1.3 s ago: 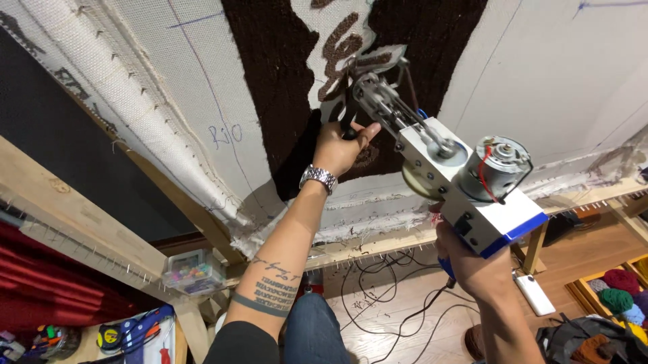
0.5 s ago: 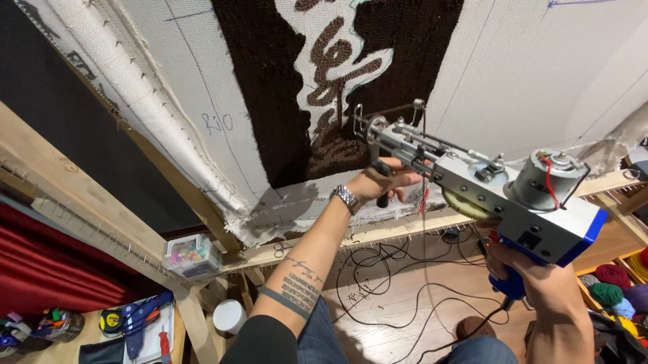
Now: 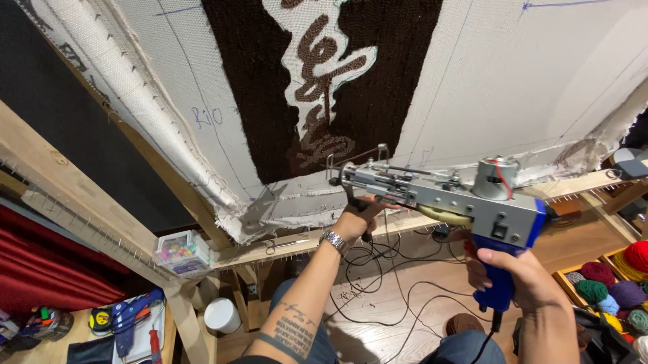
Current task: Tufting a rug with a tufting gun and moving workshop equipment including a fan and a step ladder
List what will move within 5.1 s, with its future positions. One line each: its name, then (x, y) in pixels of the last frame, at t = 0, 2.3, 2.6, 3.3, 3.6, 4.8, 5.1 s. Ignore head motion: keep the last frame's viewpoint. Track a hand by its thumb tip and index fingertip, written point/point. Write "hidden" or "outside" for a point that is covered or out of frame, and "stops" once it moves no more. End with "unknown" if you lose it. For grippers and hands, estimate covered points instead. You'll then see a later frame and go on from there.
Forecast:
silver and blue tufting gun: (461, 205) (348, 221) (354, 211) (417, 222) (436, 229) (423, 222) (413, 204)
left hand: (383, 203)/(376, 210) (308, 232)/(307, 246) (310, 228)/(306, 244) (356, 235)/(351, 257) (369, 247)/(367, 263) (368, 212)/(358, 211) (360, 183)/(358, 180)
right hand: (483, 256)/(459, 238) (459, 158)/(460, 154) (450, 232)/(428, 206) (441, 241)/(442, 239) (460, 258)/(463, 256) (434, 260)/(446, 288) (402, 243)/(411, 268)

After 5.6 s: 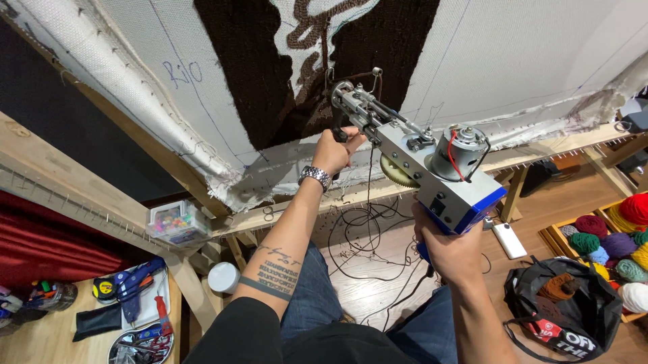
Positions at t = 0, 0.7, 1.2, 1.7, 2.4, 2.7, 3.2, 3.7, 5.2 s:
silver and blue tufting gun: (417, 161) (407, 157) (391, 150) (379, 150) (371, 144) (370, 142) (371, 136) (372, 132) (375, 121)
left hand: (362, 137)/(363, 133) (357, 135)/(350, 129) (348, 131)/(347, 130) (332, 120)/(308, 135) (301, 103)/(287, 111) (298, 99)/(286, 107) (299, 93)/(283, 98) (298, 90)/(285, 90) (294, 79)/(284, 76)
right hand: (412, 207)/(411, 215) (405, 199)/(408, 225) (384, 189)/(393, 186) (368, 200)/(383, 191) (359, 200)/(368, 185) (357, 190)/(367, 177) (359, 185)/(366, 172) (355, 180)/(368, 166) (354, 171)/(376, 157)

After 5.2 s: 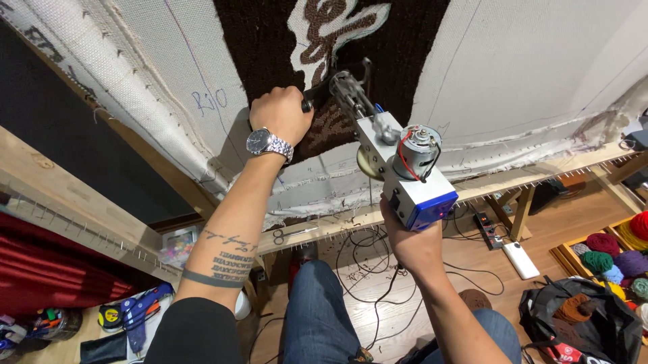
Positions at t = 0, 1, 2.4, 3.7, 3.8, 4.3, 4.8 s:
silver and blue tufting gun: (391, 151) (391, 144) (392, 137) (398, 134) (400, 135) (468, 156) (505, 193)
left hand: (309, 111)/(299, 107) (306, 98)/(293, 99) (303, 87)/(291, 87) (311, 85)/(299, 91) (311, 87)/(300, 92) (400, 136)/(401, 122) (431, 175)/(436, 182)
right hand: (373, 202)/(393, 187) (370, 204)/(386, 188) (372, 197)/(380, 186) (384, 188)/(388, 181) (385, 191)/(390, 181) (477, 209)/(465, 215) (508, 244)/(521, 247)

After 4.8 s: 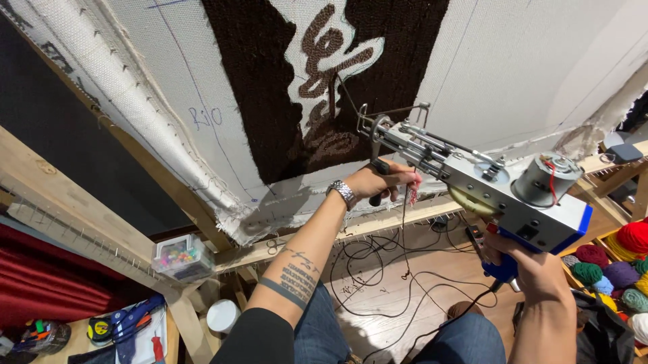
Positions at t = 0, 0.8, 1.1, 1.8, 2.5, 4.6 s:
silver and blue tufting gun: (483, 192) (456, 195) (368, 200) (319, 237) (341, 237) (382, 225)
left hand: (415, 176)/(421, 183) (384, 194)/(388, 202) (316, 222)/(316, 226) (276, 249)/(270, 249) (289, 238)/(290, 248) (333, 231)/(336, 240)
right hand: (488, 241)/(500, 244) (470, 241)/(476, 236) (472, 178)/(410, 189) (328, 141)/(323, 103) (372, 170)/(365, 145) (577, 164)/(571, 159)

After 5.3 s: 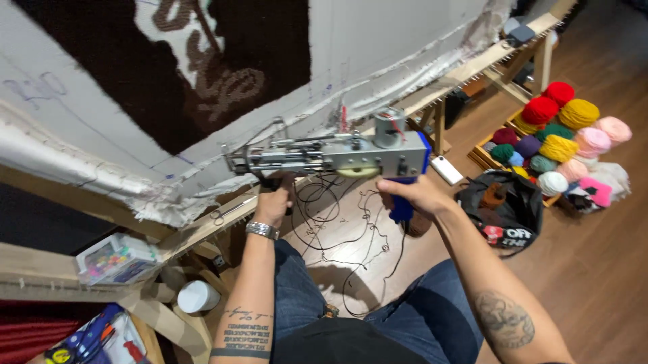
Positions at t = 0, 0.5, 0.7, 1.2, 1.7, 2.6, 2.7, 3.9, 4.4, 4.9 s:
silver and blue tufting gun: (352, 157) (369, 165) (373, 166) (382, 166) (383, 187) (340, 162) (335, 160) (332, 148) (332, 148) hidden
left hand: (289, 178)/(291, 185) (302, 182)/(300, 179) (311, 181)/(310, 182) (319, 192)/(315, 193) (322, 213)/(325, 226) (312, 191)/(314, 198) (308, 188)/(312, 194) (316, 196)/(306, 206) (543, 237)/(536, 239) (645, 363)/(633, 363)
right hand: (377, 186)/(383, 196) (380, 196)/(386, 204) (387, 198)/(388, 200) (400, 202)/(400, 195) (404, 213)/(406, 219) (360, 180)/(362, 167) (358, 177)/(360, 164) (436, 186)/(447, 174) outside unknown

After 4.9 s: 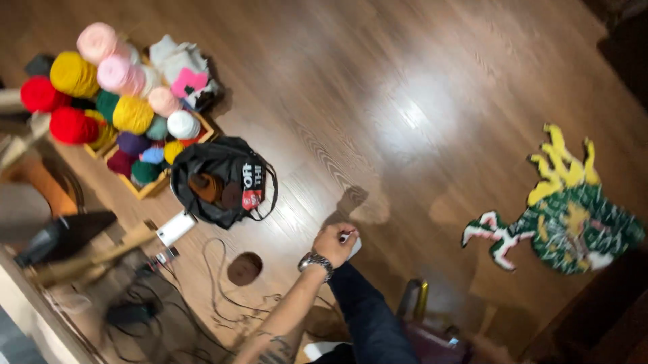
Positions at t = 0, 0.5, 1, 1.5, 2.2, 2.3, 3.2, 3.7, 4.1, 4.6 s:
maroon leather chair: hidden (493, 288) (524, 144) (514, 37) outside outside hidden hidden hidden hidden
left hand: (355, 233)/(356, 231) (401, 191)/(391, 187) (418, 183)/(433, 141) (426, 86)/(433, 39) outside outside outside outside outside outside

